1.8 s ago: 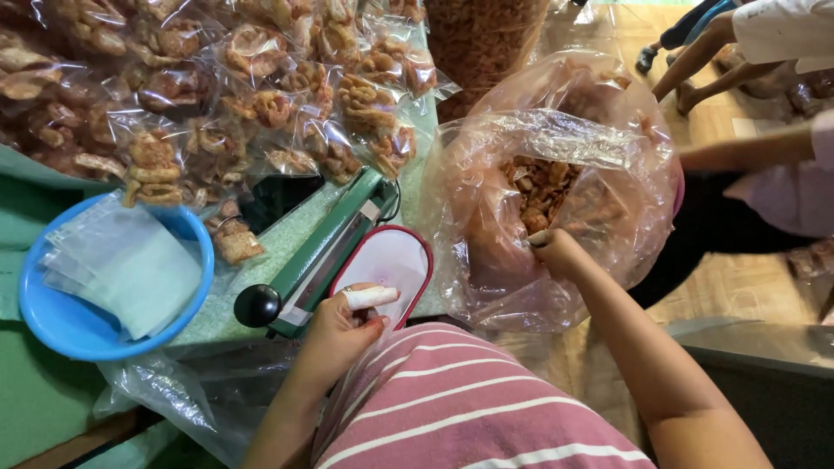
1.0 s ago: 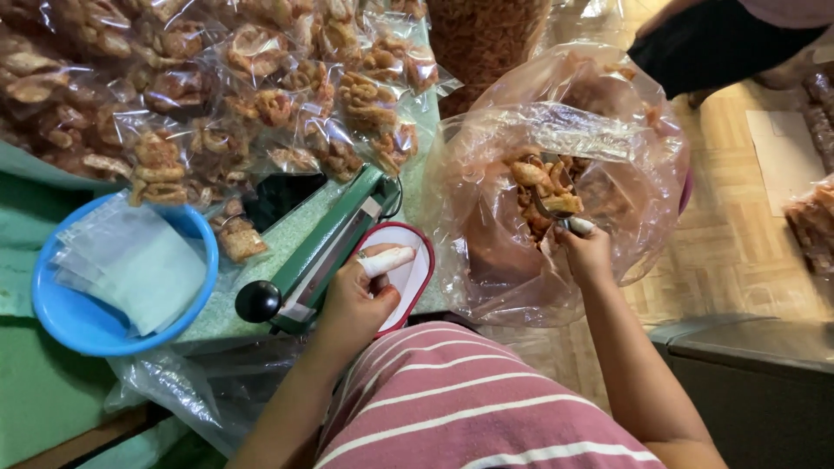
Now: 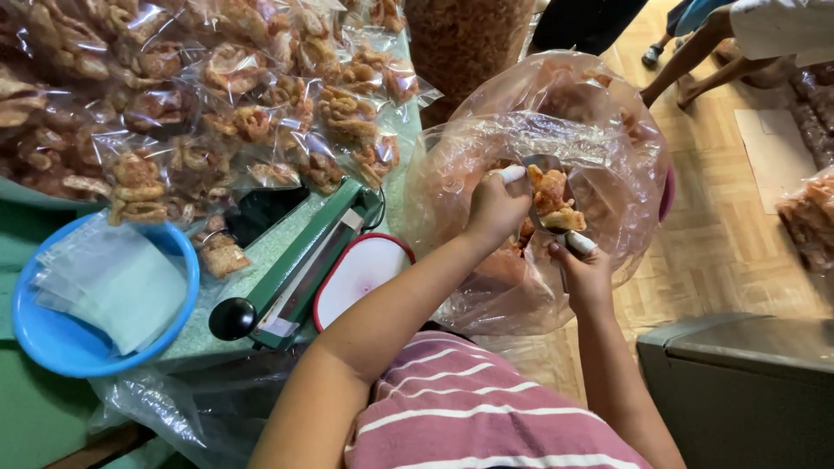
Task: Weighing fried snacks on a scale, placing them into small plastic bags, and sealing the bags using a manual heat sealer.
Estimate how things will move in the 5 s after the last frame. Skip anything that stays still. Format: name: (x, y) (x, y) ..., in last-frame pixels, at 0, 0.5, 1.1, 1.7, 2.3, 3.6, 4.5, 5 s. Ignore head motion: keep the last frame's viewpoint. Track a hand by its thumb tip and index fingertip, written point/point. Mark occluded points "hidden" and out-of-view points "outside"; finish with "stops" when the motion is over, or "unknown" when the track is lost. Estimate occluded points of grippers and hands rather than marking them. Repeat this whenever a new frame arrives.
metal scoop: (553, 206) (560, 204) (546, 219) (549, 218) (598, 223) (495, 238) stops
small clear plastic snack bag: (521, 190) (512, 185) (498, 203) (509, 213) (558, 218) (522, 196) (532, 206) (516, 204)
left hand: (527, 197)/(519, 176) (496, 189)/(500, 177) (482, 210)/(500, 180) (485, 215)/(500, 218) (542, 225)/(550, 211) (501, 220)/(510, 187) (536, 232)/(533, 224) (504, 174)/(521, 133)
right hand: (548, 244)/(555, 240) (580, 248)/(587, 237) (578, 246)/(593, 247) (581, 241)/(605, 245) (641, 229)/(671, 249) (543, 201)/(564, 167) (536, 208)/(551, 163) (546, 196)/(553, 178)

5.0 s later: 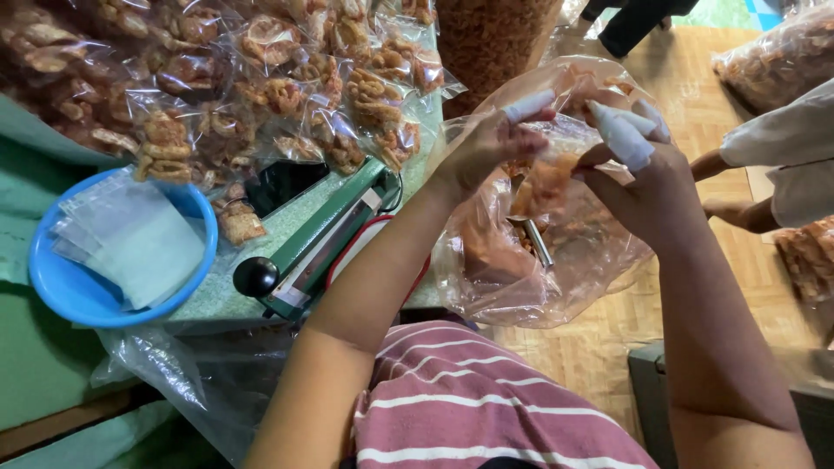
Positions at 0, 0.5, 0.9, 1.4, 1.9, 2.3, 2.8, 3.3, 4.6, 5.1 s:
small clear plastic snack bag: (545, 180) (469, 217) (388, 240) (365, 249) (372, 257) (381, 253) (379, 249) (371, 234) (357, 263) (284, 325)
left hand: (539, 147)/(554, 113) (484, 215)/(489, 173) (404, 276)/(380, 265) (400, 279)/(345, 208) (376, 254)/(357, 223) (381, 237)/(382, 225) (397, 278)/(374, 242) (395, 262)/(345, 204) (349, 267)/(336, 258) (250, 351)/(227, 341)
right hand: (575, 174)/(583, 157) (470, 187)/(466, 166) (419, 214)/(415, 143) (400, 238)/(390, 195) (385, 245)/(389, 207) (388, 235)/(395, 193) (402, 221)/(408, 183) (406, 230)/(395, 199) (401, 238)/(389, 205) (244, 327)/(246, 320)

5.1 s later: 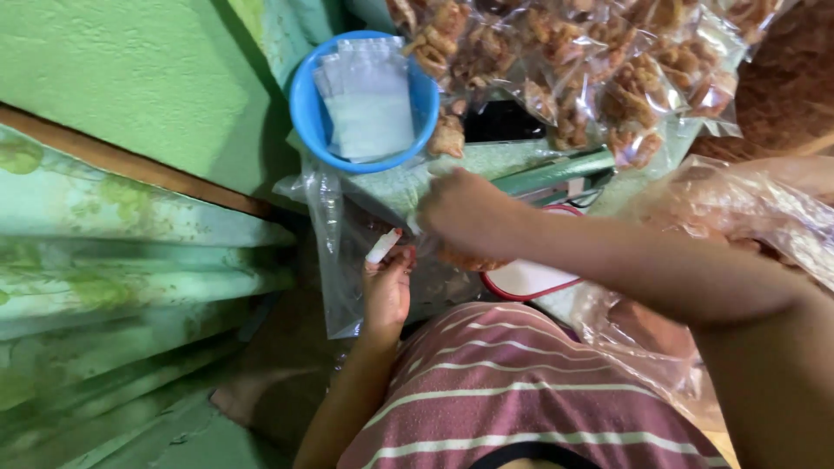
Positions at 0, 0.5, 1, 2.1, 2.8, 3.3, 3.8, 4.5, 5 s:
small clear plastic snack bag: (469, 253) (521, 238) (521, 238) (523, 235) (554, 262) (427, 237) (387, 251) hidden hidden
green heat sealer with black knob: (534, 185) (534, 185) (517, 190) (531, 186) (538, 192) (522, 190) stops
left hand: (412, 251)/(400, 231) (480, 201)/(482, 186) (478, 185)/(477, 173) (493, 139)/(469, 180) (523, 142)/(498, 157) (438, 235)/(418, 245) (369, 238)/(353, 241) (404, 156)/(405, 164) (402, 107)/(394, 88)
right hand: (438, 232)/(443, 228) (512, 178)/(509, 175) (517, 169)/(522, 170) (530, 259)/(532, 212) (558, 284)/(571, 229) (531, 282)/(577, 198) (614, 241)/(657, 185) (658, 256)/(686, 219) (681, 269)/(705, 239)

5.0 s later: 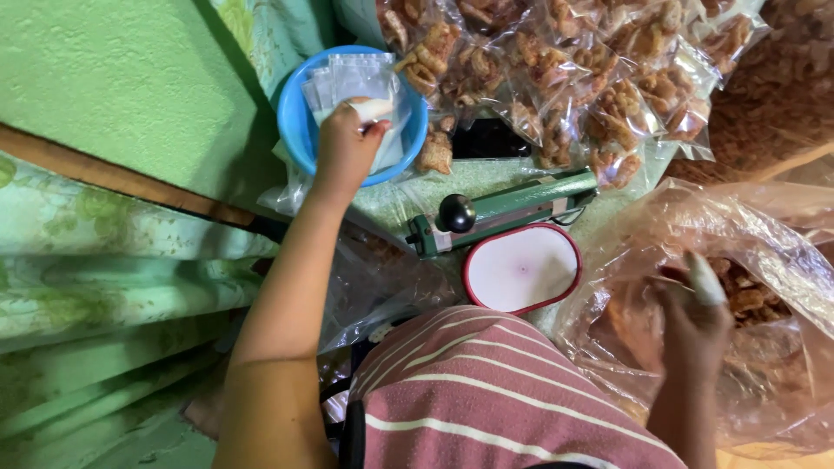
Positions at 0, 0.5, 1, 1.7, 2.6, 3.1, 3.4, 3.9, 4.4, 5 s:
metal scoop: (693, 303) (693, 303) (747, 323) (697, 315) (666, 312) (664, 323) (664, 308) (652, 313) (689, 317) (745, 309)
small clear plastic snack bag: (369, 130) (639, 236) (568, 291) (541, 302) (532, 307) (525, 308) (526, 304) (518, 302) (523, 300) (678, 271)
left hand: (388, 124)/(381, 106) (651, 254)/(662, 221) (588, 310)/(582, 284) (555, 313)/(553, 298) (528, 325)/(539, 317) (526, 323)/(536, 310) (522, 317)/(535, 304) (510, 316)/(519, 297) (519, 305)/(525, 300) (665, 280)/(684, 259)
right hand: (656, 289)/(678, 260) (696, 337)/(697, 362) (761, 358)/(773, 358) (733, 355)/(742, 356) (682, 351)/(702, 344) (698, 351)/(699, 344) (681, 322)/(689, 310) (681, 329)/(688, 327) (694, 343)/(695, 330) (721, 341)/(773, 333)

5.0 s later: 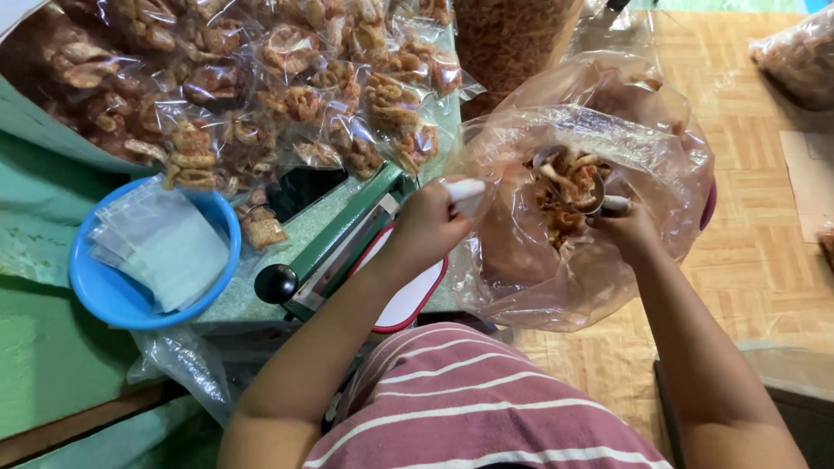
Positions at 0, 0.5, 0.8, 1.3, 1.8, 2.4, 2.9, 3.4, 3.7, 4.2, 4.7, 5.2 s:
metal scoop: (573, 186) (627, 203) (622, 212) (613, 206) (617, 199) (622, 192) (634, 208) (634, 194) (642, 195) (559, 237) stops
small clear plastic snack bag: (469, 208) (558, 193) (560, 196) (564, 196) (575, 196) (588, 191) (591, 203) (574, 193) (553, 180) (549, 179) (549, 185) (547, 195)
left hand: (464, 222)/(469, 195) (550, 198)/(558, 190) (555, 207)/(566, 177) (541, 201)/(551, 198) (559, 202)/(572, 192) (575, 202)/(591, 184) (568, 207)/(576, 209) (546, 197)/(564, 176) (533, 187)/(539, 169) (537, 187)/(536, 176) (538, 195)/(540, 183) (538, 200)/(536, 190)
right hand: (572, 222)/(600, 191) (648, 239)/(648, 227) (647, 248)/(654, 240) (642, 220)/(661, 230) (652, 212)/(675, 221) (655, 210)/(683, 211) (705, 209)/(703, 231) (709, 211)/(703, 233) (677, 228)/(713, 236) (560, 212)/(580, 182) (547, 204)/(564, 160) (535, 206)/(558, 168)

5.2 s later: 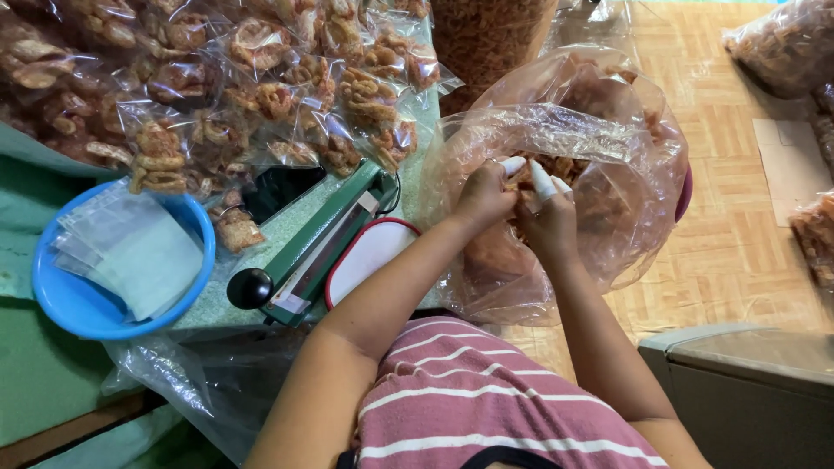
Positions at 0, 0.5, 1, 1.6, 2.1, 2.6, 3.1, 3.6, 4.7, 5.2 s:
small clear plastic snack bag: (524, 189) (526, 183) (522, 186) (475, 183) (453, 235) (434, 250) (417, 260) (416, 241) (404, 240) (358, 249)
golden fried snack piece: hidden hidden hidden hidden hidden hidden hidden (542, 178) (415, 223) (360, 234)
left hand: (515, 194)/(513, 184) (520, 190)/(517, 164) (515, 181)/(512, 147) (495, 206)/(496, 147) (467, 254)/(467, 208) (440, 286)/(442, 256) (426, 299)/(423, 257) (423, 273)/(419, 248) (418, 278)/(397, 223) (364, 261)/(337, 227)
right hand: (513, 200)/(535, 161) (556, 159)/(555, 148) (522, 198)/(539, 147) (483, 175)/(475, 125) (466, 183)/(477, 182) (533, 195)/(530, 164) (503, 193)/(508, 191) (567, 186)/(578, 152) (405, 279)/(401, 237) (381, 247)/(377, 209)

